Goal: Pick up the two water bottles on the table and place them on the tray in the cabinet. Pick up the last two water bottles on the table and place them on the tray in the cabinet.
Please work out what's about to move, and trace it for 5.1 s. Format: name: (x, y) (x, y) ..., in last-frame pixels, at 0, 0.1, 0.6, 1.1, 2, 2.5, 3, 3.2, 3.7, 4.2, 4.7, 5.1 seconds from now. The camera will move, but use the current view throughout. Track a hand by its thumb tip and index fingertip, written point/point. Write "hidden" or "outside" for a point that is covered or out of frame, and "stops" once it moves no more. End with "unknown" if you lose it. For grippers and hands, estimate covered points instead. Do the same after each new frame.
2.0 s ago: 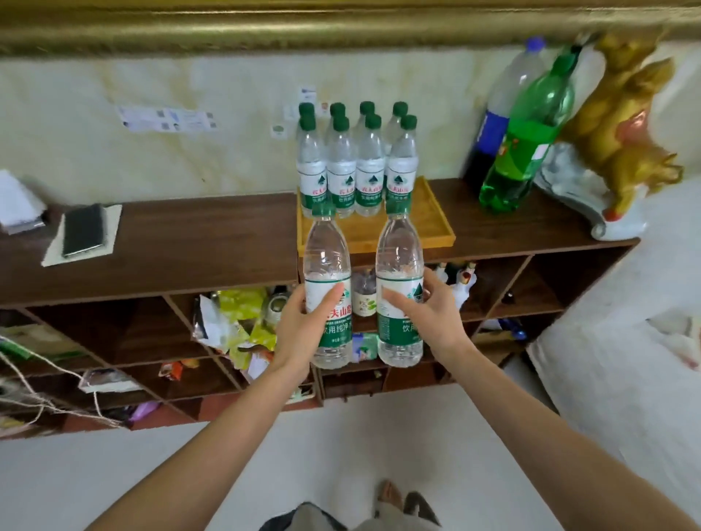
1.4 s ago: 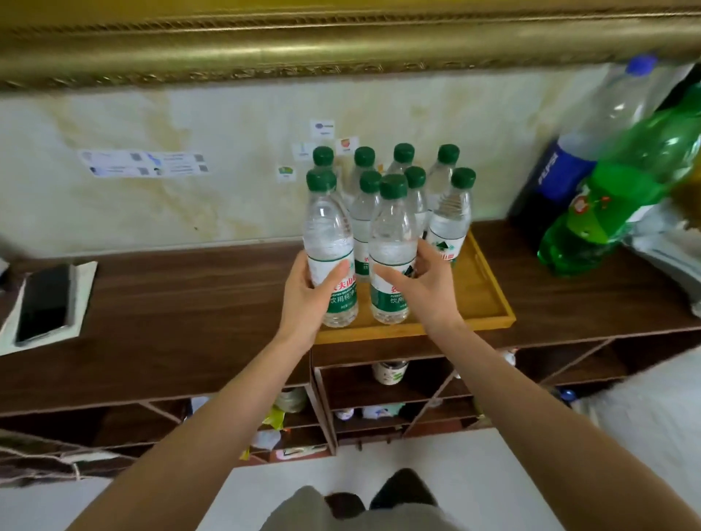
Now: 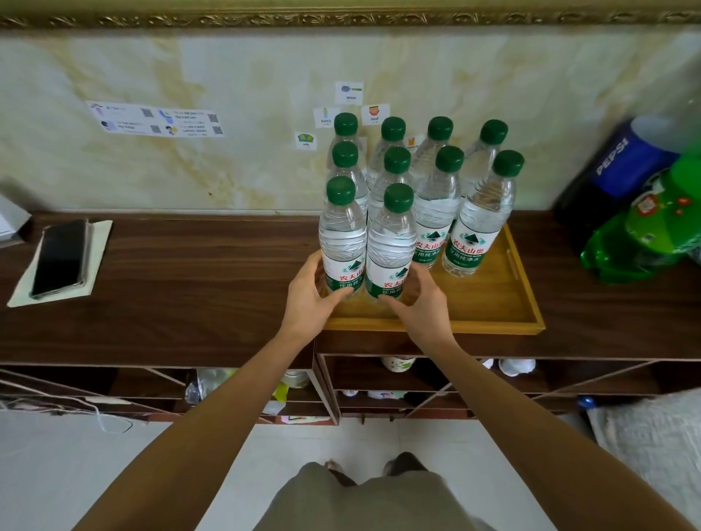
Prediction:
left hand: (352, 290)/(331, 248) (351, 290)/(331, 248) (348, 291)/(327, 251) (270, 505)/(259, 483) unknown
right hand: (379, 297)/(398, 260) (378, 293)/(398, 258) (382, 292)/(403, 258) (306, 447)/(301, 425) unknown

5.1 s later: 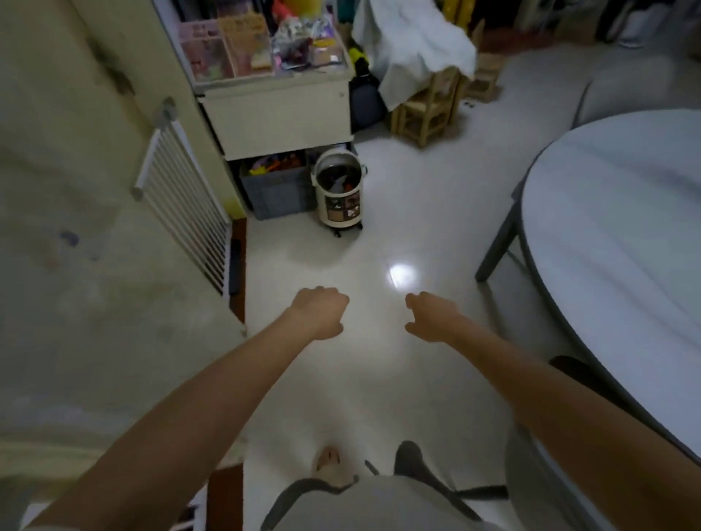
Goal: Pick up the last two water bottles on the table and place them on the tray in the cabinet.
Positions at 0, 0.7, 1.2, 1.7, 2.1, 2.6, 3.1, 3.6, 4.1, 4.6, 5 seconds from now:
clear water bottle with green cap: outside outside outside outside outside outside outside outside (587, 164) (394, 251) (401, 454)
clear water bottle with green cap: outside outside outside outside outside outside outside (698, 189) (524, 216) (323, 287) (321, 455)
left hand: (339, 318)/(339, 303) (525, 196)/(532, 193) (637, 156)/(647, 158) (694, 165)/outside outside outside outside outside (574, 176)/(577, 181) (382, 256)/(389, 271) (386, 446)/(392, 462)
right hand: (408, 320)/(410, 303) (582, 239)/(594, 237) (698, 194)/outside outside outside outside outside outside (548, 194)/(536, 213) (341, 274)/(326, 288) (346, 456)/(325, 470)

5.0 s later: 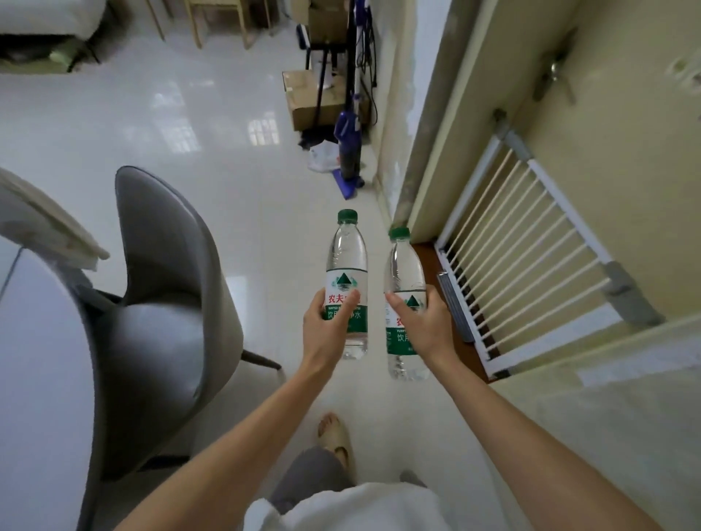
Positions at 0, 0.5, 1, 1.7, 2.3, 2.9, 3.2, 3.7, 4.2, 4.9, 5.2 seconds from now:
clear water bottle with green cap: (346, 285) (293, 115) (205, 42) outside outside outside outside outside outside outside outside
clear water bottle with green cap: (405, 304) (339, 134) (238, 42) outside outside outside outside outside outside outside outside
left hand: (356, 295)/(350, 294) (301, 127)/(296, 128) (214, 51)/(207, 58) outside outside outside outside outside outside outside outside
right hand: (387, 292)/(401, 290) (324, 122)/(338, 130) (223, 34)/(236, 42) outside outside outside outside outside outside outside outside

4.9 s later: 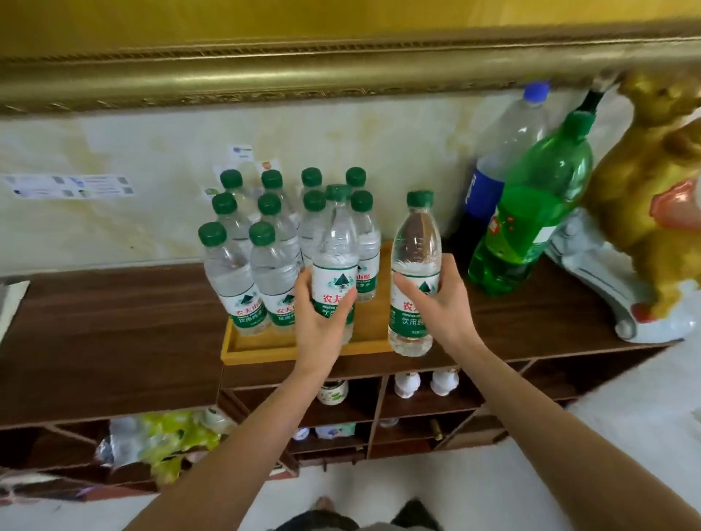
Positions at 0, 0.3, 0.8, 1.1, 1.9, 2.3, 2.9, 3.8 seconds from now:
clear water bottle with green cap: (334, 268) (338, 273) (338, 286) (343, 289) (322, 278) stops
clear water bottle with green cap: (414, 276) (410, 261) (396, 280) (394, 284) (378, 280) (360, 275) stops
left hand: (354, 291)/(318, 265) (362, 298)/(324, 277) (360, 308)/(322, 280) (359, 288)/(335, 219) (334, 277)/(318, 208) (327, 282)/(315, 217) stops
right hand: (395, 278)/(415, 263) (394, 271)/(411, 250) (377, 300)/(396, 269) (373, 304)/(395, 273) (367, 305)/(384, 271) (356, 311)/(370, 270) (353, 308)/(370, 268) (346, 311)/(366, 251)

